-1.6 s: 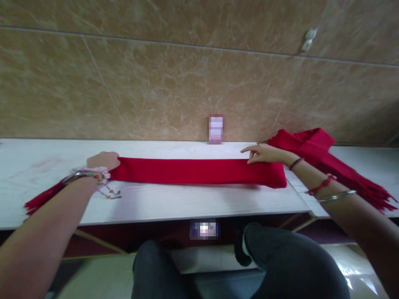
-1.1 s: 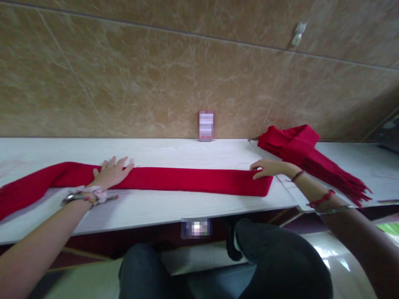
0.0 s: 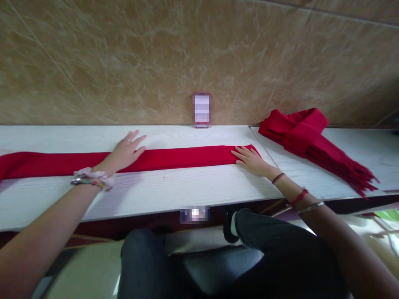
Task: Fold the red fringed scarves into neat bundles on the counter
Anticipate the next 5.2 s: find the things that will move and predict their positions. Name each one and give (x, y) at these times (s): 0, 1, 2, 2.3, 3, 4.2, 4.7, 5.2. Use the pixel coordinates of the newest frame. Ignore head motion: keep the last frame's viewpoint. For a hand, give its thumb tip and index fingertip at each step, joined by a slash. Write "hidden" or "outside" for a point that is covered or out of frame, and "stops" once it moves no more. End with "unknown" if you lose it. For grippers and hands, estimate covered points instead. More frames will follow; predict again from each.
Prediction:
left hand: (145, 147)/(145, 138) (207, 159)/(211, 158) (208, 166)/(208, 167) (206, 165)/(208, 168) unknown
right hand: (237, 162)/(230, 153) (251, 161)/(241, 157) (251, 162)/(244, 161) (251, 163)/(244, 162) (250, 158)/(249, 150) (252, 144)/(248, 145) (250, 156)/(242, 150) (234, 167)/(227, 157)

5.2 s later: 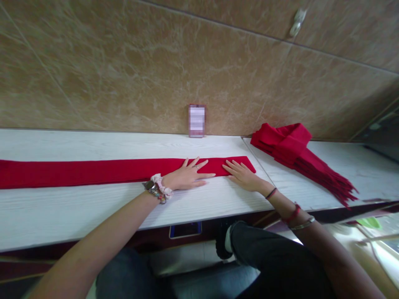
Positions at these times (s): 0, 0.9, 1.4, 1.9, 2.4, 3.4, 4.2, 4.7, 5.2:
red fringed scarf: (125, 170) (122, 171) (115, 171) (112, 173) (107, 171) (105, 171) (107, 173) (104, 174) (101, 174)
left hand: (206, 184)/(213, 176) (192, 177)/(200, 169) (172, 176)/(178, 173) (160, 177)/(169, 176) (148, 176)/(154, 174) (131, 179)/(140, 177) (105, 182)/(122, 180) (70, 186)/(91, 182) (61, 186)/(80, 183)
right hand: (227, 177)/(220, 166) (221, 173)/(212, 169) (205, 175)/(200, 172) (207, 177)/(200, 175) (180, 177)/(179, 178) (158, 180)/(156, 180) (149, 181)/(147, 180) (147, 183)/(147, 185) (114, 182)/(116, 184)

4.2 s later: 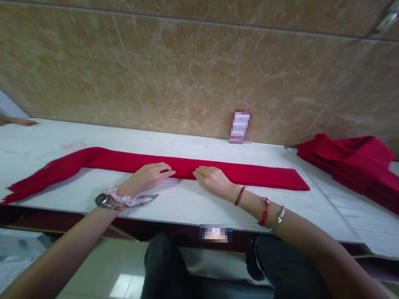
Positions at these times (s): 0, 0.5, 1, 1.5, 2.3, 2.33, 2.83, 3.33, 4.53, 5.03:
left hand: (164, 173)/(175, 174) (141, 172)/(153, 171) (137, 171)/(146, 171) (138, 172)/(151, 171) (140, 174)/(148, 173) (141, 174)/(148, 173) (138, 175)/(148, 170) (119, 167)/(124, 164) (103, 172)/(117, 170) (105, 170)/(114, 169)
right hand: (198, 178)/(195, 177) (195, 180)/(194, 181) (171, 174)/(170, 176) (170, 176)/(170, 178) (169, 177)/(169, 179) (169, 176)/(168, 178) (162, 181)/(158, 174) (157, 176)/(158, 174) (136, 173)/(137, 174) (133, 174)/(136, 176)

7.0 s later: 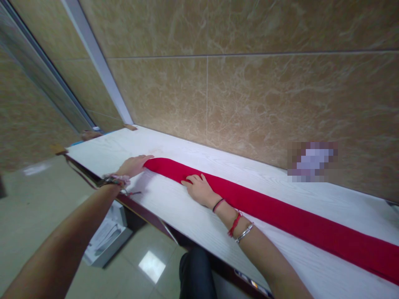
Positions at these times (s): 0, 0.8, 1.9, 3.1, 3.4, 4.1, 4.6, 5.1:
left hand: (144, 165)/(153, 159) (156, 176)/(174, 171) (165, 181)/(173, 182) (168, 179)/(175, 182) (164, 177)/(170, 178) (166, 182)/(179, 176) (180, 182)/(187, 175) (187, 185)/(189, 173)
right hand: (187, 189)/(180, 183) (304, 227)/(292, 208) (199, 192)/(198, 194) (194, 193)/(194, 194) (194, 193)/(194, 193) (193, 194)/(192, 194) (192, 197)/(189, 191) (194, 189)/(197, 178)

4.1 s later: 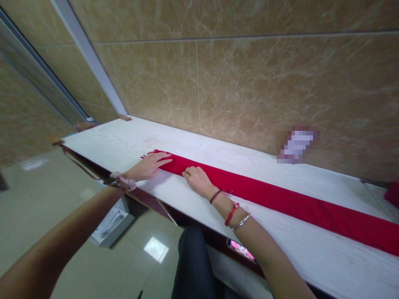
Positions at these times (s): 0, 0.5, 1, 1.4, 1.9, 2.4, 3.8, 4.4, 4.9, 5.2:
red fringed scarf: (214, 176) (214, 176) (215, 176) (215, 175) (214, 176) (219, 176) (226, 180) stops
left hand: (160, 167)/(173, 162) (174, 167)/(181, 162) (181, 171)/(183, 160) (182, 167)/(185, 158) (182, 167)/(187, 158) (221, 179)/(225, 168) (236, 194)/(241, 194) (236, 191)/(242, 194) (235, 189)/(240, 192) (234, 190)/(248, 192)
right hand: (186, 177)/(185, 178) (185, 180)/(182, 175) (187, 173)/(190, 163) (191, 172)/(196, 161) (248, 186)/(245, 174) (259, 190)/(255, 177) (284, 208)/(276, 206) (289, 210)/(275, 203) (292, 208)/(286, 208) (291, 210)/(283, 207)

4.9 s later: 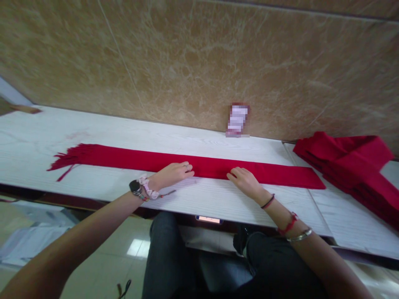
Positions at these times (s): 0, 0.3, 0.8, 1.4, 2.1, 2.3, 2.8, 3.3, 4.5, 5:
left hand: (184, 171)/(191, 173) (184, 172)/(198, 172) (184, 172)/(199, 170) (181, 172)/(200, 173) (201, 175)/(202, 170) (205, 175)/(208, 173) (207, 175)/(212, 173) (207, 164)/(211, 159) (193, 167)/(200, 169) (188, 172)/(198, 170)
right hand: (232, 175)/(229, 176) (232, 177)/(227, 176) (233, 179)/(223, 175) (234, 179)/(223, 177) (233, 178)/(224, 177) (233, 179)/(224, 176) (233, 178)/(223, 176) (234, 177)/(223, 176) (224, 178)/(210, 173) (226, 179)/(210, 174)

